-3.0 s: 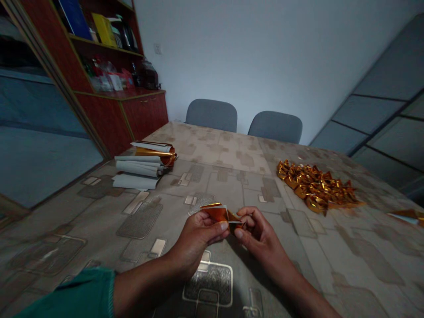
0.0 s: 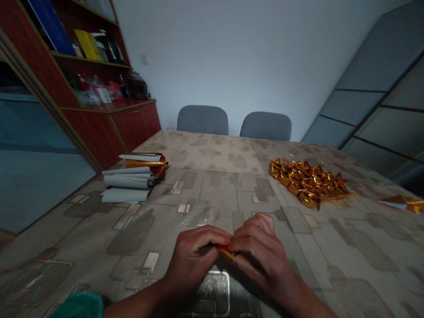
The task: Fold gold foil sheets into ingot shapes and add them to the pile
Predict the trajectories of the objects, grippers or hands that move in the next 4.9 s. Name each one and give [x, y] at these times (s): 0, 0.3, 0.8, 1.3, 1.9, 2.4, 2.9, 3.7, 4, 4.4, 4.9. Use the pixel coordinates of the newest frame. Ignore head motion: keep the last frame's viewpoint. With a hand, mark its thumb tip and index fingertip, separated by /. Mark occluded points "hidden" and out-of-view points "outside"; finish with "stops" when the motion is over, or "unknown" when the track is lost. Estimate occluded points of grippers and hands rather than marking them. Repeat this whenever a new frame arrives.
folded gold foil ingot: [227, 252] [226, 246] [223, 235] [225, 234] [223, 227] [222, 230] [226, 232] [227, 234] [228, 235] [229, 232] [227, 227]
left hand: [225, 247]/[234, 252] [227, 251]/[231, 252] [232, 241]/[225, 240] [225, 231]/[223, 227] [230, 233]/[224, 231] [233, 240]/[225, 236] [235, 245]/[226, 240] [236, 243]/[231, 243] [236, 243]/[231, 244] [235, 238]/[232, 238] [230, 232]/[229, 231]
right hand: [231, 250]/[228, 253] [231, 247]/[230, 254] [234, 234]/[229, 234] [237, 245]/[224, 239] [232, 245]/[228, 247] [230, 238]/[237, 245] [229, 235]/[237, 242] [231, 237]/[236, 247] [228, 241]/[234, 248] [232, 231]/[238, 239] [239, 233]/[239, 234]

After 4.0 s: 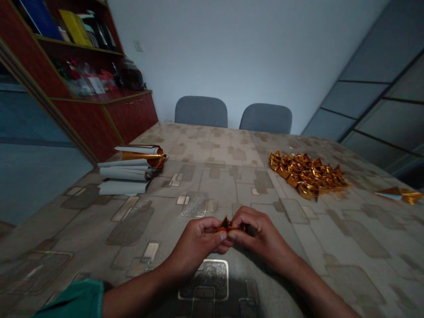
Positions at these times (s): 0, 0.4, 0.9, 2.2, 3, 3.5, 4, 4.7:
left hand: [235, 233]/[230, 234] [234, 229]/[231, 229] [229, 222]/[228, 222] [236, 232]/[234, 233] [232, 226]/[229, 231] [231, 224]/[228, 228] [226, 220]/[224, 223] [229, 222]/[227, 225]
right hand: [227, 231]/[233, 238] [231, 222]/[237, 229] [239, 223]/[238, 225] [227, 230]/[235, 240] [232, 228]/[233, 233] [232, 223]/[233, 215] [227, 225]/[238, 232] [230, 225]/[232, 221]

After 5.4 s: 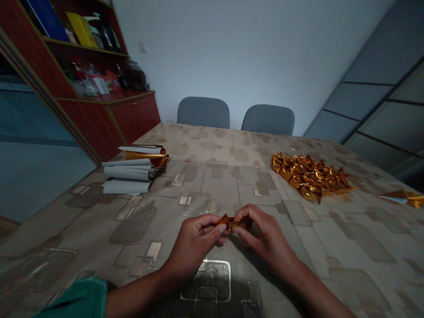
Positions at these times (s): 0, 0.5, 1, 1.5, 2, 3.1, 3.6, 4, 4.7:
folded gold foil ingot: [229, 223] [228, 226] [229, 213] [230, 215] [228, 220] [234, 239] [233, 237] [234, 235] [238, 234]
left hand: [230, 226]/[231, 229] [232, 227]/[232, 230] [228, 217]/[222, 222] [229, 219]/[223, 221] [229, 219]/[230, 220] [231, 235]/[233, 235] [230, 233]/[237, 238] [231, 231]/[233, 232] [236, 236]/[236, 237]
right hand: [233, 227]/[235, 228] [233, 228]/[238, 236] [237, 219]/[240, 223] [233, 223]/[237, 226] [240, 223]/[237, 226] [237, 224]/[238, 251] [235, 225]/[236, 245] [237, 222]/[234, 235] [237, 227]/[235, 233]

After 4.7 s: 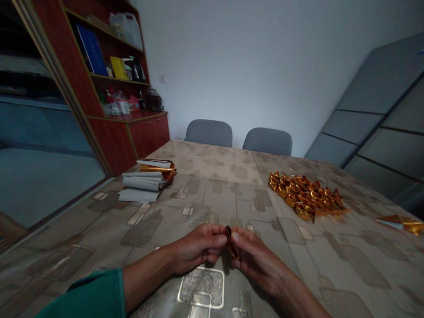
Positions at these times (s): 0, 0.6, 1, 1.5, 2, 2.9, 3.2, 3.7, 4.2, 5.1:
folded gold foil ingot: [232, 242] [233, 243] [231, 251] [235, 271] [234, 251] [231, 255] [230, 250] [231, 260] [230, 253] [231, 254]
left hand: [230, 242]/[231, 245] [231, 242]/[238, 244] [229, 248]/[232, 255] [233, 266]/[232, 268] [235, 245]/[238, 255] [233, 247]/[238, 248] [231, 244]/[236, 247] [231, 257]/[234, 266] [229, 251]/[236, 261] [232, 256]/[233, 262]
right hand: [232, 235]/[230, 242] [234, 238]/[227, 231] [237, 243]/[228, 239] [237, 246]/[239, 260] [237, 236]/[236, 250] [238, 239]/[237, 250] [236, 237]/[232, 241] [236, 258]/[230, 246] [236, 254]/[231, 233] [231, 255]/[239, 262]

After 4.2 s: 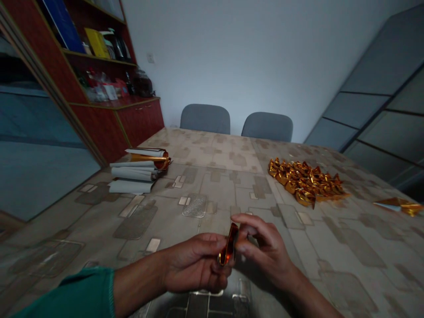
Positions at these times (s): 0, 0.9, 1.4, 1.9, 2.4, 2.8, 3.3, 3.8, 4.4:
folded gold foil ingot: [229, 245] [230, 245] [229, 243] [229, 241] [230, 244] [226, 249] [224, 243] [221, 247] [219, 246]
left hand: [228, 242]/[235, 251] [231, 248]/[232, 253] [230, 240]/[229, 248] [229, 238]/[235, 246] [229, 239]/[232, 245] [223, 244]/[225, 241] [220, 226]/[227, 234] [225, 230]/[223, 235] [231, 245]/[223, 236]
right hand: [235, 246]/[230, 224] [230, 246]/[238, 252] [230, 258]/[227, 261] [236, 221]/[228, 220] [238, 232]/[233, 225] [235, 222]/[228, 240] [228, 233]/[230, 240] [224, 235]/[227, 242] [221, 239]/[225, 246]

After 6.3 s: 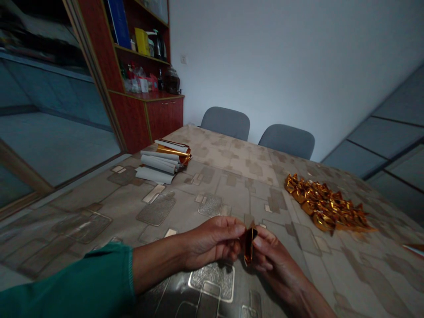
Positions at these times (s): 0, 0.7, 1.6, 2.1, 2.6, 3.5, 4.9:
folded gold foil ingot: [248, 244] [246, 247] [246, 247] [245, 252] [244, 249] [246, 241] [242, 242]
left hand: [246, 228]/[247, 237] [248, 227]/[246, 237] [246, 234]/[242, 240] [248, 236]/[246, 240] [247, 232]/[240, 241] [246, 231]/[242, 231] [249, 236]/[237, 235]
right hand: [254, 237]/[249, 241] [251, 240]/[246, 243] [251, 241]/[247, 242] [252, 243]/[244, 248] [251, 245]/[247, 248] [251, 239]/[245, 241] [246, 239]/[243, 246]

